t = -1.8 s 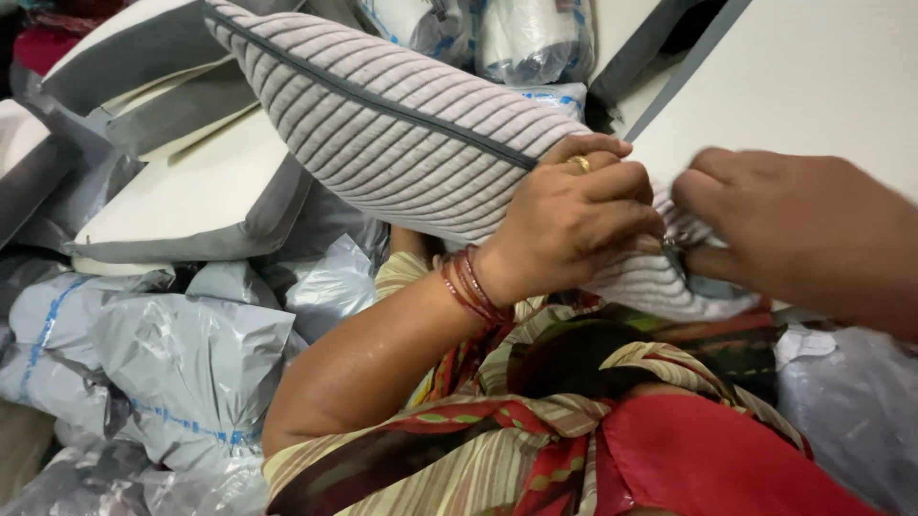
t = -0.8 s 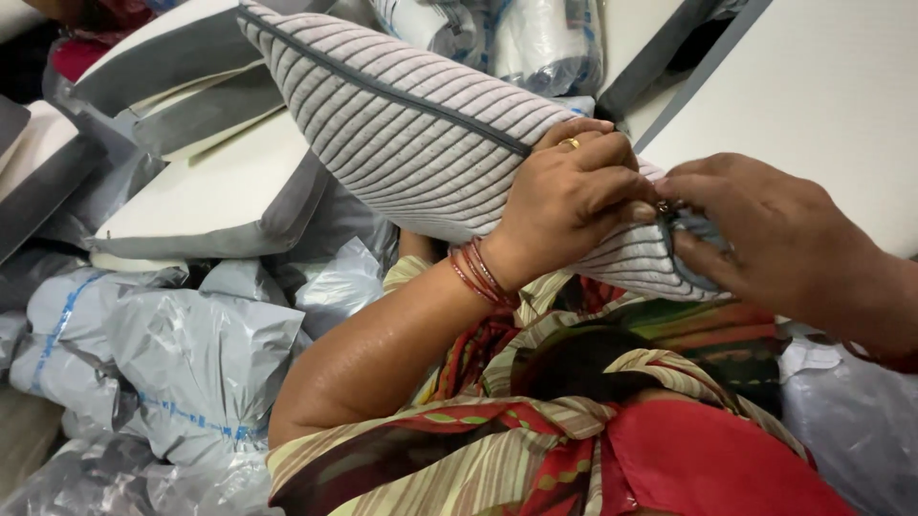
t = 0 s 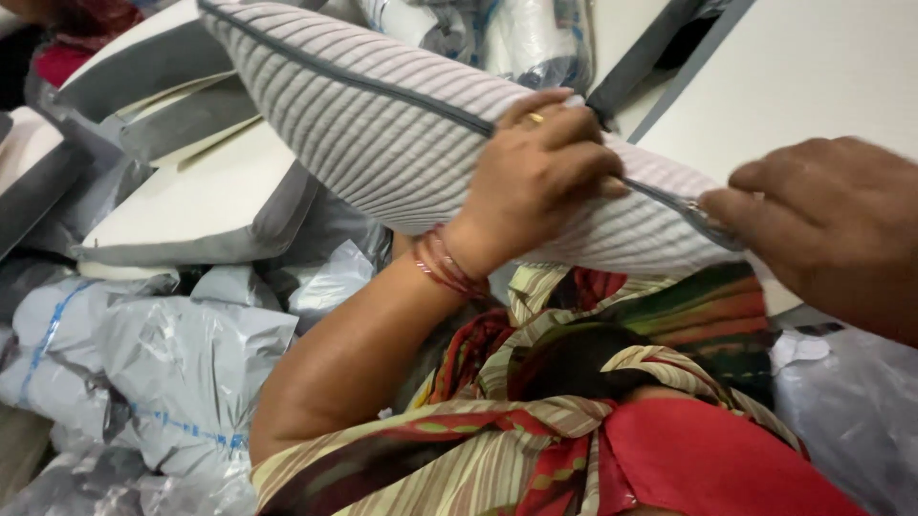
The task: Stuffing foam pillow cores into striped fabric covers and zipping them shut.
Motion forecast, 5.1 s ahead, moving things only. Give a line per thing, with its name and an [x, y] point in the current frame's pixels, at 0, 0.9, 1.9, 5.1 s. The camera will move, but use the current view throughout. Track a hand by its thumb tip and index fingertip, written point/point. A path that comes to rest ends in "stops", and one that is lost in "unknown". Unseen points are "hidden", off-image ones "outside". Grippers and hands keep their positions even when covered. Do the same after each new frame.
pillow in striped zippered cover: [452, 146] [436, 150] [445, 149] [694, 129]
left hand: [624, 190]/[610, 171] [643, 219]/[635, 210] [651, 215]/[635, 207] [583, 187]/[593, 146]
right hand: [744, 251]/[714, 210] [671, 297]/[692, 235] [683, 277]/[689, 210] [807, 26]/outside

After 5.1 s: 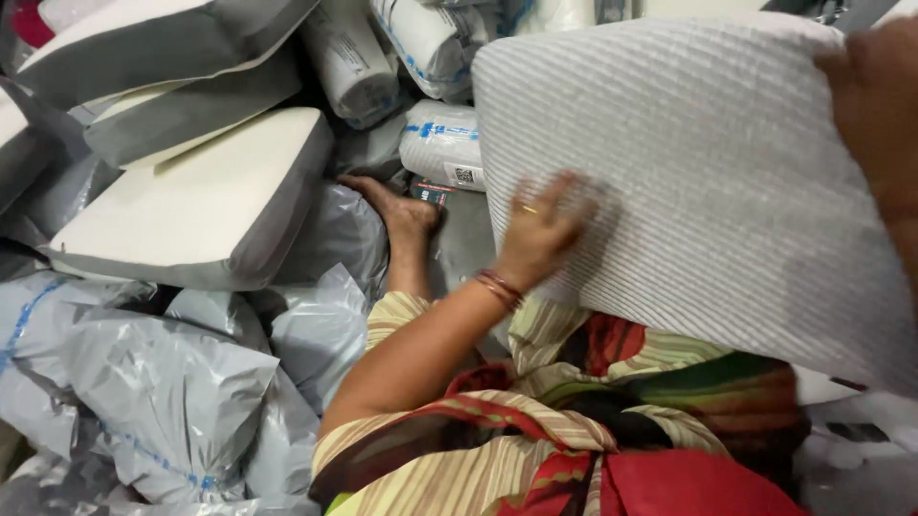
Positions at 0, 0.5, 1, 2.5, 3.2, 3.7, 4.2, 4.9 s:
pillow in striped zippered cover: [696, 186] [648, 247] [559, 245] [564, 280] [530, 296] [521, 275] [459, 267] [492, 241]
left hand: [586, 232]/[599, 196] [524, 249]/[531, 222] unknown
right hand: [806, 98]/[825, 42] [785, 303]/[799, 282] [685, 146]/[681, 141] [562, 311]/[560, 308] [557, 383]/[540, 331] [565, 339]/[550, 327] [513, 221]/[512, 211] [534, 163]/[538, 158]

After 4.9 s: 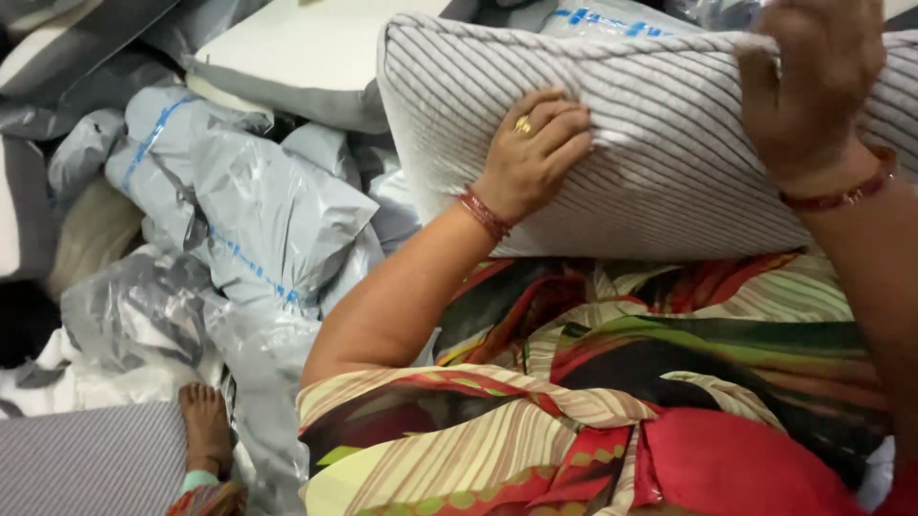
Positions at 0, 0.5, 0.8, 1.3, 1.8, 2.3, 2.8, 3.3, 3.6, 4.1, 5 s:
pillow in striped zippered cover: [653, 146] [673, 153] [678, 151] [678, 151] [676, 102] [679, 140] [673, 129] [661, 135] [642, 148] [687, 115] [648, 125]
left hand: [579, 149]/[588, 139] [587, 161]/[596, 151] [578, 174]/[600, 157] [583, 200]/[599, 188] [565, 104]/[572, 103] [553, 142]/[549, 139] [624, 169]/[634, 164] [614, 203]/[635, 194] [585, 183]/[609, 168] [543, 207]/[547, 162] [383, 166]/[441, 149]
right hand: [753, 48]/[760, 41] [681, 184]/[684, 173] [680, 191]/[673, 188] [740, 179]/[736, 184] [653, 130]/[675, 88] [641, 191]/[644, 191] [702, 173]/[707, 142] [822, 139]/[814, 134] [764, 199]/[763, 190] [657, 241]/[648, 201] unknown

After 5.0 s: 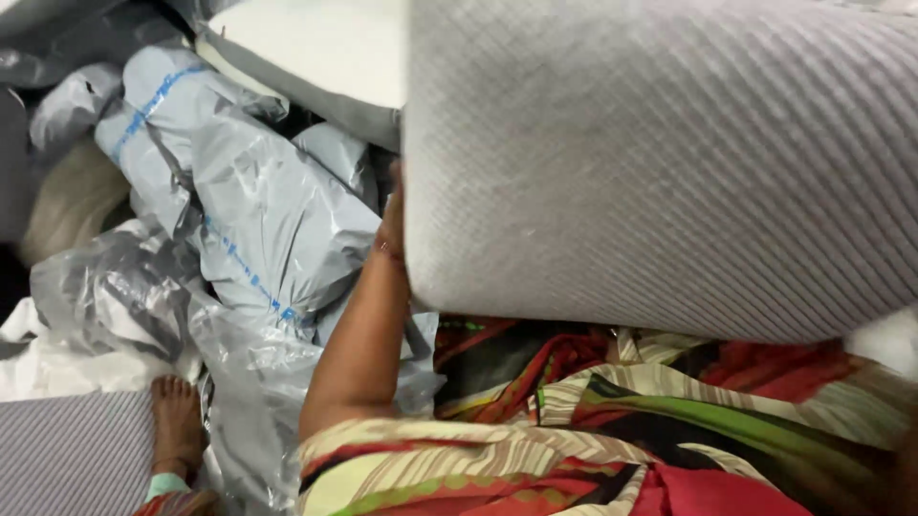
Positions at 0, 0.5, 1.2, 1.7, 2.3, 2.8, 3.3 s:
pillow in striped zippered cover: [660, 165] [665, 182] [617, 186] [626, 215] [597, 258] [528, 126] hidden
left hand: [399, 168]/[457, 159] [422, 200]/[442, 167] [437, 227]/[427, 219] [402, 208]/[394, 176] [409, 278]/[411, 261] [316, 117]/[327, 85] [454, 229]/[459, 201]

